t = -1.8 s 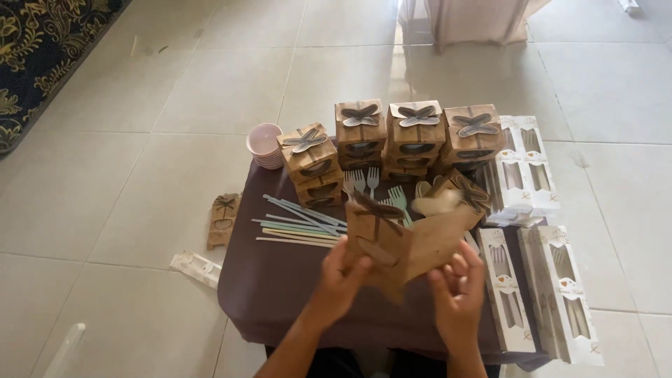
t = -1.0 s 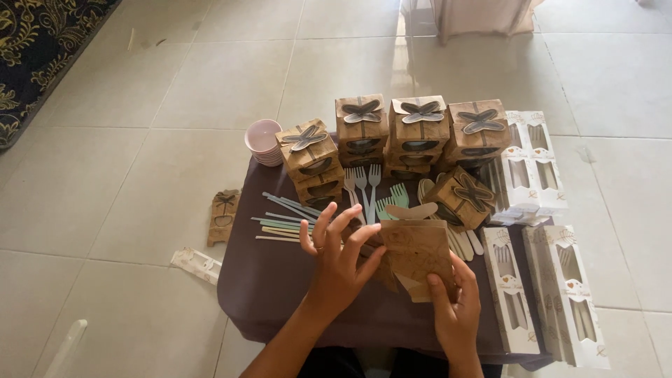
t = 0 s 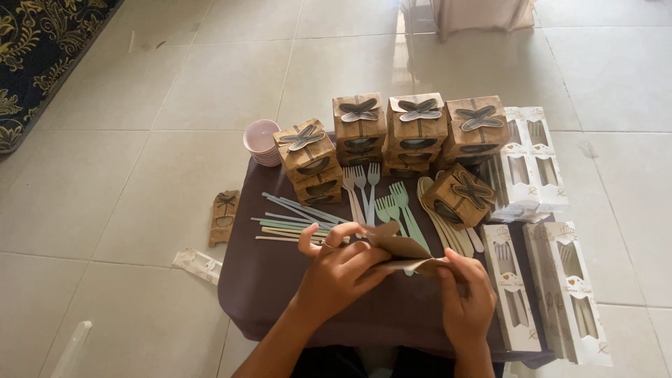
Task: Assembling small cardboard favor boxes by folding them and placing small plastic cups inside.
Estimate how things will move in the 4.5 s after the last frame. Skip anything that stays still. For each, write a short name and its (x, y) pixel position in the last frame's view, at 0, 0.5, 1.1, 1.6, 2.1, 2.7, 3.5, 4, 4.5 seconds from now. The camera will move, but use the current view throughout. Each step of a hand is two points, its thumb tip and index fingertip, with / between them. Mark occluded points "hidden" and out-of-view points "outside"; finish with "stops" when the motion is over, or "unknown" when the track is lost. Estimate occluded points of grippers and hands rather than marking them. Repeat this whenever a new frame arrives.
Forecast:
brown cardboard favor box: (404, 252) (413, 242) (416, 250) (420, 265) (406, 265) (372, 240) (403, 264) (397, 239) (392, 224)
left hand: (394, 264)/(384, 259) (398, 260)/(385, 246) (397, 271)/(388, 227) (398, 279)/(393, 254) (392, 337)/(382, 230) (369, 287)/(341, 208) (396, 305)/(375, 216) (383, 259)/(364, 194) (375, 230)/(365, 183)
right hand: (445, 269)/(450, 252) (461, 270)/(488, 258) (456, 284)/(460, 273) (434, 288)/(435, 262) (433, 272)/(412, 250) (463, 267)/(453, 242) (421, 318)/(448, 232) (416, 273)/(440, 211) (414, 257)/(443, 200)

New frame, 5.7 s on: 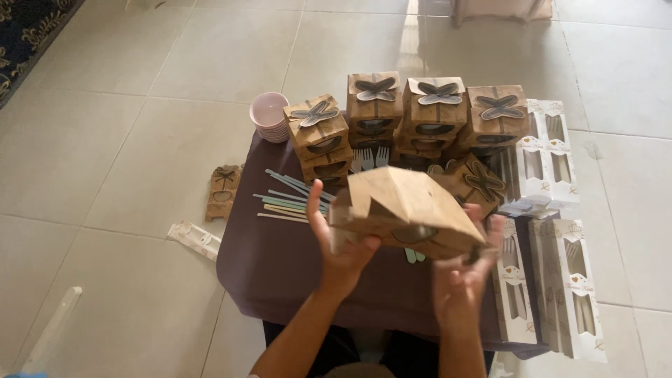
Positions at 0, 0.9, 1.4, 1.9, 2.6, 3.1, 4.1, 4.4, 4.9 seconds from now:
brown cardboard favor box: (404, 215) (410, 238) (415, 226) (405, 222) (411, 214) (404, 222) (408, 222) (409, 225) (404, 255)
left hand: (372, 241)/(314, 185) (402, 281)/(341, 207) (409, 258)/(362, 224) (401, 263)/(334, 186) (414, 269)/(405, 218) (405, 269)/(398, 224) (412, 273)/(415, 267) (410, 284)/(409, 271) (364, 269)/(360, 217)
right hand: (452, 270)/(502, 218) (478, 304)/(468, 246) (449, 236)/(448, 247) (438, 259)/(476, 213) (391, 246)/(488, 203) (437, 246)/(453, 232) (424, 232)/(432, 225) (424, 243)/(426, 223) (432, 273)/(440, 256)

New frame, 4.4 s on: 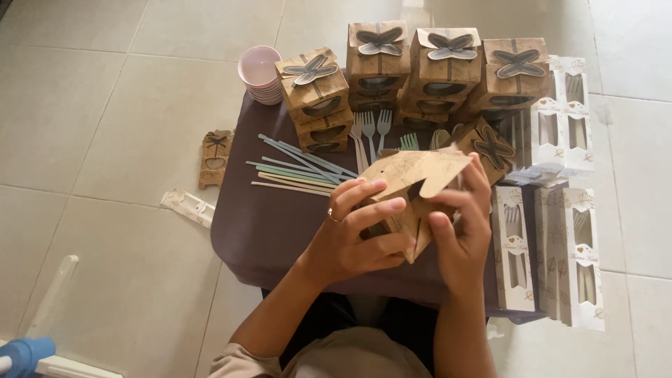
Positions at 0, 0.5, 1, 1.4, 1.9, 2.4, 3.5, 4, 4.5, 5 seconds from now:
brown cardboard favor box: (412, 195) (405, 227) (414, 215) (416, 206) (405, 216) (398, 220) (399, 215) (400, 229) (397, 240) (395, 239)
left hand: (411, 257)/(410, 244) (362, 242)/(359, 187) (398, 244)/(375, 165) (403, 254)/(361, 166) (400, 269)/(377, 189) (397, 264)/(380, 201) (393, 277)/(355, 177) (401, 272)/(396, 208) (398, 287)/(395, 214) (393, 291)/(383, 212)
right hand: (428, 214)/(429, 193) (434, 246)/(444, 228) (419, 257)/(432, 240) (398, 264)/(408, 246) (460, 224)/(458, 208) (440, 248)/(416, 213) (438, 281)/(514, 201) (422, 252)/(427, 206) (430, 273)/(430, 229) (438, 255)/(466, 236)

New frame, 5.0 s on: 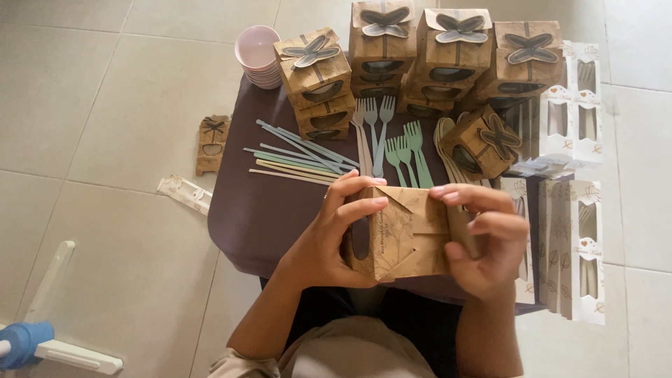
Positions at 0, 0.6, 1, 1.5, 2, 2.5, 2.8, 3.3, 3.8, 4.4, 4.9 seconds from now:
brown cardboard favor box: (399, 231) (389, 235) (405, 228) (394, 240) (389, 225) (392, 225) (395, 221) (445, 180) (387, 206) (397, 211) (404, 216)
left hand: (396, 283)/(387, 203) (383, 287)/(388, 208) (401, 279)/(395, 215) (378, 291)/(378, 216) (388, 274)/(384, 205) (397, 268)/(394, 208) (395, 273)/(382, 194) (358, 243)/(387, 203) (368, 241)/(367, 175) (354, 234)/(369, 199) (350, 217)/(383, 218)
right hand: (444, 248)/(473, 228) (426, 273)/(428, 237) (460, 208)/(476, 232) (447, 270)/(438, 249) (422, 242)/(415, 225) (408, 225)/(414, 173) (432, 237)/(410, 164) (478, 248)/(522, 175) (403, 262)/(421, 205) (400, 261)/(431, 216) (407, 275)/(431, 244)

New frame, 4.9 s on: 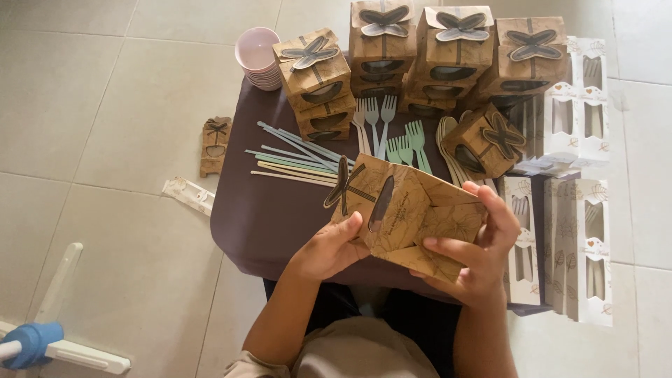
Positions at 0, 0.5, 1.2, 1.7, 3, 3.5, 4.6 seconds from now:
brown cardboard favor box: (406, 216) (402, 222) (401, 220) (399, 163) (385, 184) (391, 209) (392, 210)
left hand: (352, 217)/(385, 218) (350, 242)/(378, 240) (355, 226)/(389, 230) (341, 174)/(395, 163) (354, 181)/(292, 130) (339, 180)/(366, 150) (354, 169)/(408, 188)
right hand: (409, 276)/(433, 245) (406, 285)/(425, 243) (438, 297)/(458, 220) (383, 231)/(448, 208) (426, 224)/(420, 168) (446, 187)/(435, 179) (392, 269)/(389, 223)

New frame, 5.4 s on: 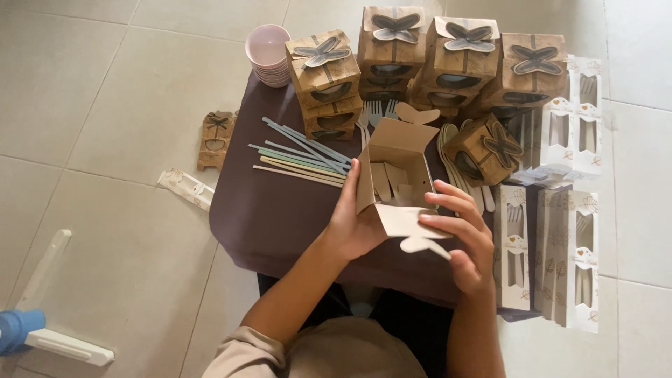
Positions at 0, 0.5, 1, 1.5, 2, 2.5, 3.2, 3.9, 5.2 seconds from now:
brown cardboard favor box: (397, 184) (409, 190) (388, 200) (370, 228) (273, 175) (274, 173) (311, 187) (364, 189) (403, 185)
small pink plastic cup: (268, 46) (268, 46) (268, 46) (268, 46) (258, 44) (268, 38) (331, 148) (354, 180) hidden
left hand: (358, 155)/(412, 171) (365, 172)/(403, 179) (353, 174)/(402, 186) (355, 205)/(395, 179) (234, 169)/(284, 142) (235, 171)/(277, 144) (272, 176)/(317, 154) (317, 167)/(363, 158) (383, 203)/(371, 158)
right hand: (457, 258)/(422, 219) (436, 214)/(438, 216) (397, 242)/(404, 235) (403, 202)/(398, 198) (288, 67)/(272, 71) (280, 58)/(270, 72) (355, 183)/(351, 182) (408, 224)/(411, 185) (419, 222)/(423, 216)

